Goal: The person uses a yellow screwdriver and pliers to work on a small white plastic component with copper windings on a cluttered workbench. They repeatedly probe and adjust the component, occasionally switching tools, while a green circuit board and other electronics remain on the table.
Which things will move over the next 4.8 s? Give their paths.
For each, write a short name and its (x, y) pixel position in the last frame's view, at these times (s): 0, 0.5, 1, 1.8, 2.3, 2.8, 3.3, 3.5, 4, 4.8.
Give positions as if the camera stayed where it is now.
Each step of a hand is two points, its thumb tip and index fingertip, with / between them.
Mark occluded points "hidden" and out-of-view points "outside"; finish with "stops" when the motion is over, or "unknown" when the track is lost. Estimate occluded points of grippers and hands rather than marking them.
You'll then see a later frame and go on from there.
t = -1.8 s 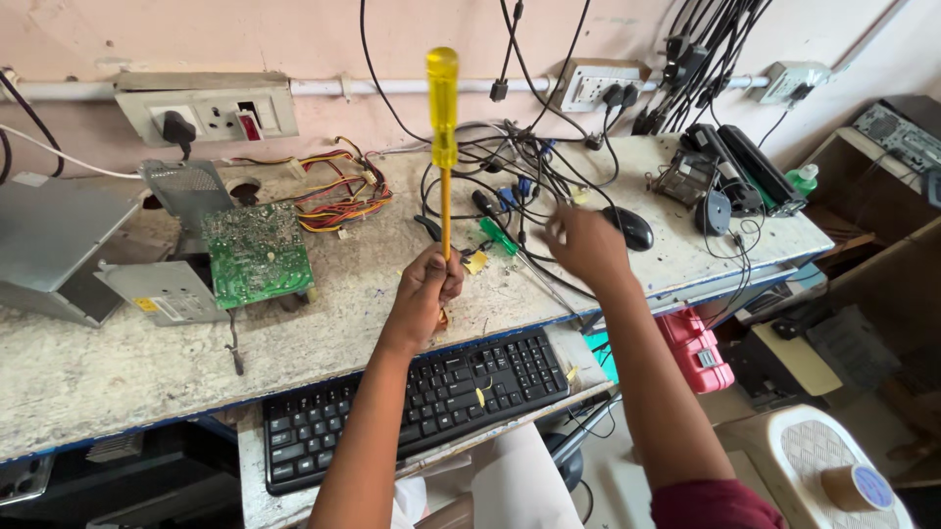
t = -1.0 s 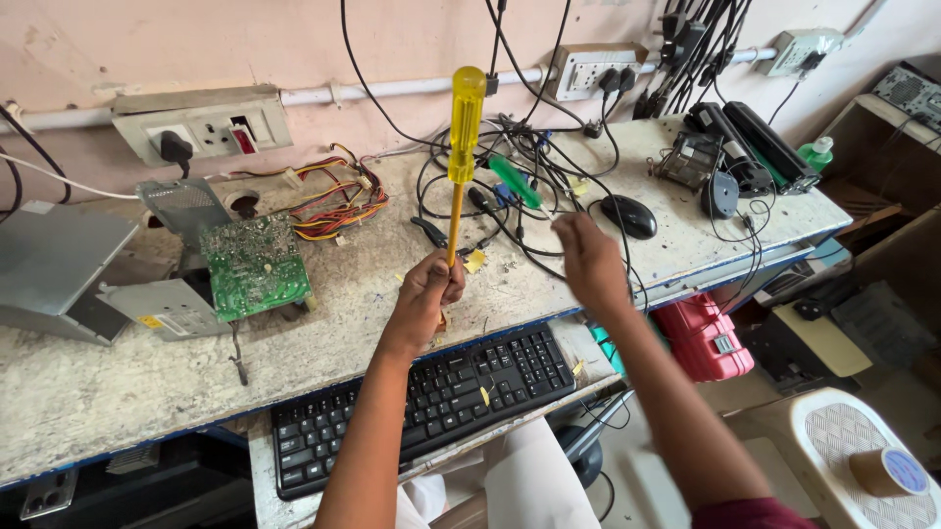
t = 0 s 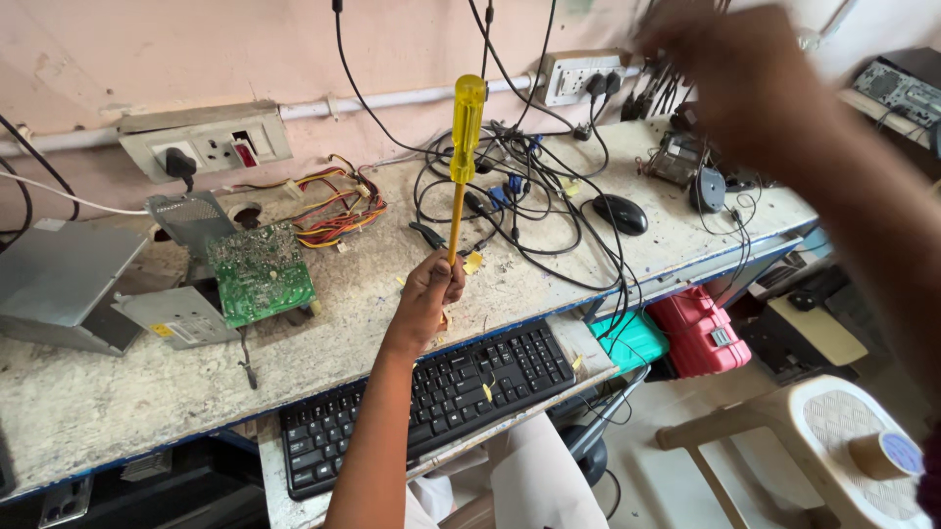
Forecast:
long yellow screwdriver: (460, 185) (451, 185) (447, 193) (426, 199) (446, 181) (458, 191) (459, 189) (463, 190) (447, 187) (467, 197)
green-handled screwdriver: (498, 96) (448, 114) (398, 131) (355, 142) (428, 136) (542, 56) hidden hidden hidden (513, 85)
right hand: (668, 7)/(668, 36) (646, 76)/(636, 77) (451, 129)/(442, 85) (420, 135)/(412, 97) (470, 142)/(471, 92) (584, 91)/(578, 117) (637, 78)/(646, 101) (630, 94)/(641, 111) (668, 69)/(664, 86) (582, 100)/(585, 113)

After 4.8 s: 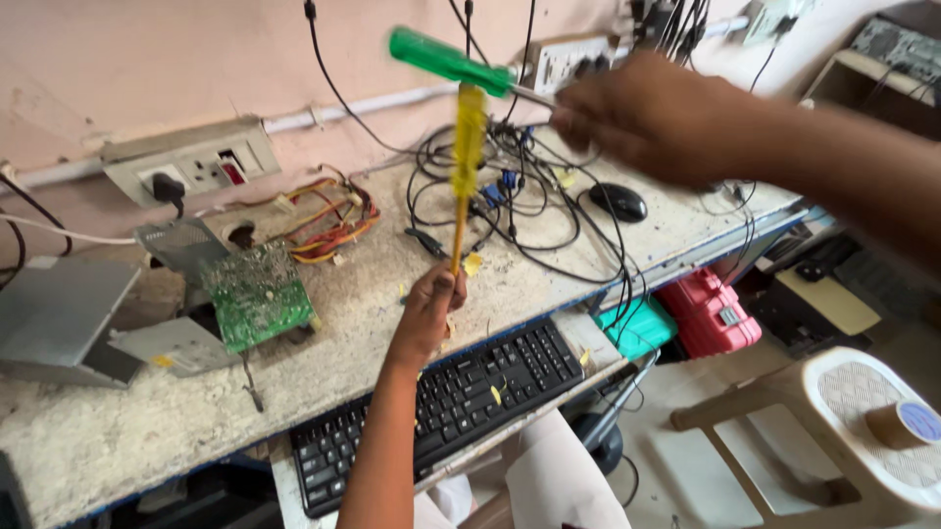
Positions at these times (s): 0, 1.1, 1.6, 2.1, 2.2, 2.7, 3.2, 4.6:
long yellow screwdriver: (463, 197) (393, 190) (363, 205) (444, 182) (452, 193) (502, 205) (563, 233) (630, 259)
green-handled screwdriver: (500, 82) (565, 164) (530, 228) stops
small white transformer with copper windings: (448, 329) (448, 329) (448, 329) (438, 322) (434, 323) (432, 326) (430, 326) (426, 335)
left hand: (449, 273)/(458, 298) (420, 271)/(438, 289) (410, 276)/(434, 286) (448, 287)/(438, 270) (457, 319)/(423, 276) (437, 341)/(432, 300) (429, 343)/(422, 302) (430, 339)/(404, 311)
right hand: (575, 91)/(579, 104) (610, 184)/(609, 183) (522, 211)/(528, 177) (443, 86)/(427, 123) (485, 69)/(460, 106) (599, 139)/(574, 164) (677, 156)/(644, 188) (740, 213)/(715, 247)

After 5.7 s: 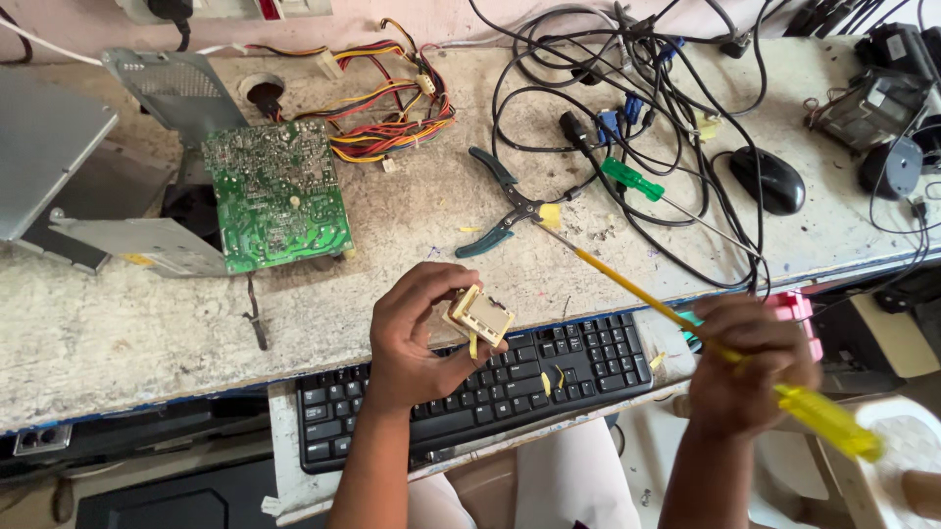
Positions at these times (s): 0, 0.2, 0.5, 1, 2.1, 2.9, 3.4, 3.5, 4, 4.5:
long yellow screwdriver: (684, 323) (621, 320) (541, 332) (529, 343) (560, 356) (621, 304) (828, 257) (787, 274) (724, 293) (694, 295)
small white transformer with copper windings: (481, 316) (479, 330) (479, 336) (486, 334) (506, 341) (515, 338) (507, 305) (504, 300) (501, 299) (491, 302)
left hand: (497, 342)/(474, 282) (493, 333)/(475, 301) (489, 339)/(470, 325) (485, 343)/(486, 335) (510, 380)/(492, 308) (500, 348)/(519, 308) (503, 327)/(506, 286) (499, 320)/(502, 277) (509, 316)/(505, 276) (508, 331)/(508, 286)
right hand: (796, 356)/(747, 342) (704, 419)/(660, 392) (488, 399)/(524, 356) (482, 354)/(499, 353) (514, 355)/(543, 346) (706, 371)/(672, 336) outside outside outside outside

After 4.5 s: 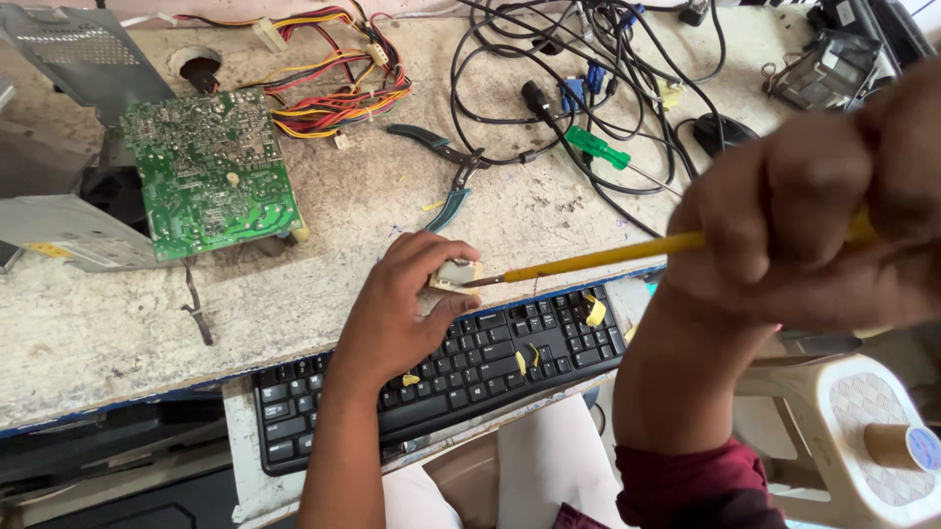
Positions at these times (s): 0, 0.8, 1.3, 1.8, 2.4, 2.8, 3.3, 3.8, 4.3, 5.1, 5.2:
long yellow screwdriver: (662, 247) (560, 93) (622, 134) (584, 70) (624, 80) (662, 96) (691, 162) (723, 195) (739, 202) (698, 172) (702, 180)
left hand: (475, 306)/(472, 257) (485, 299)/(465, 252) (480, 291)/(466, 247) (483, 282)/(463, 243) (478, 283)/(458, 241) (479, 297)/(474, 255) (473, 292)/(471, 253) (479, 291)/(470, 253) (478, 287)/(465, 252) stops
right hand: outside/(912, 213) (895, 2)/(774, 71) outside/(796, 39) outside outside outside (865, 27)/(891, 113) outside outside outside outside

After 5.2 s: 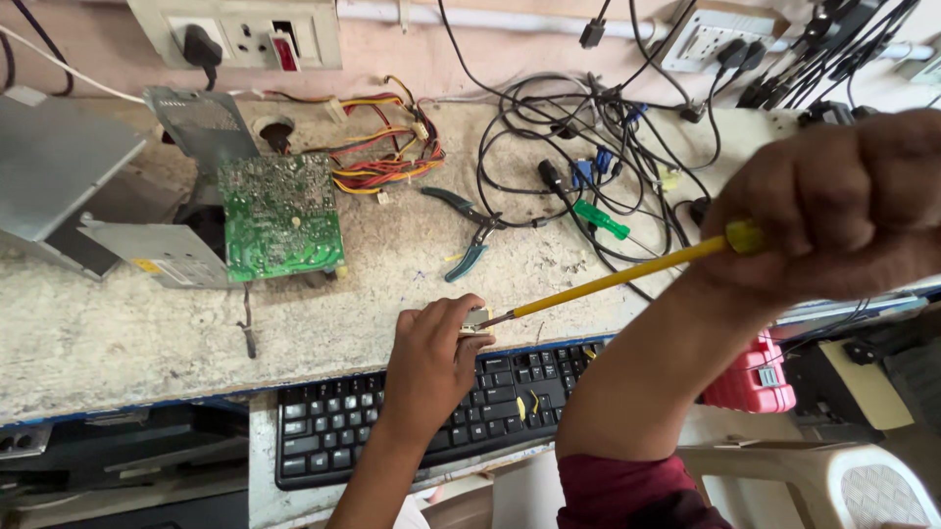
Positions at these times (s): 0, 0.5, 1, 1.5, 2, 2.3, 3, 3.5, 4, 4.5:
long yellow screwdriver: (676, 259) (696, 298) (704, 320) (581, 203) (512, 157) (667, 286) (672, 267) (572, 157) (581, 169) (667, 250)
small white transformer with copper windings: (473, 322) (475, 321) (466, 313) (462, 314) (463, 316) (465, 314) (457, 302) stops
left hand: (484, 339)/(476, 301) (486, 332)/(478, 301) (481, 323)/(465, 294) (484, 325)/(465, 297) (482, 326)/(462, 296) (484, 322)/(462, 295) (468, 324)/(453, 278) (418, 252)/(487, 280) (404, 258)/(471, 291) (393, 243)/(470, 282)
right hand: outside/(929, 214) outside outside (765, 1)/(707, 33) outside/(584, 9) outside/(895, 255) outside/(919, 232) outside/(650, 41) (762, 31)/(717, 62) outside/(882, 143)

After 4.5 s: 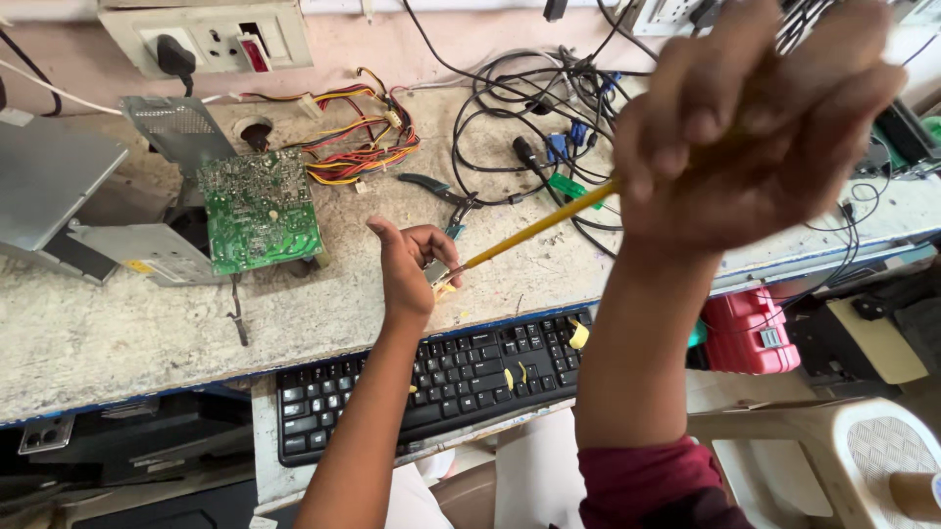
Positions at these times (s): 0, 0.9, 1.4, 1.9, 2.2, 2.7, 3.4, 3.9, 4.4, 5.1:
long yellow screwdriver: (588, 200) (619, 391) (625, 350) (615, 268) (586, 213) (595, 215) (513, 135) (561, 190) (671, 283) (663, 261)
left hand: (370, 227)/(450, 260) (383, 238)/(443, 275) (358, 240)/(422, 267) (357, 232)/(448, 257) (361, 241)/(454, 261) (363, 242)/(456, 262) (365, 244)/(454, 266) (365, 245)/(454, 267) (364, 241)/(453, 263) (361, 239)/(449, 260)
right hand: (875, 68)/(754, 78) (833, 458)/(797, 489) (888, 482)/(819, 420) outside/(825, 270) outside/(820, 147) (917, 132)/(823, 152) outside (792, 71)/(727, 106) (900, 309)/(850, 312) (914, 253)/(859, 269)

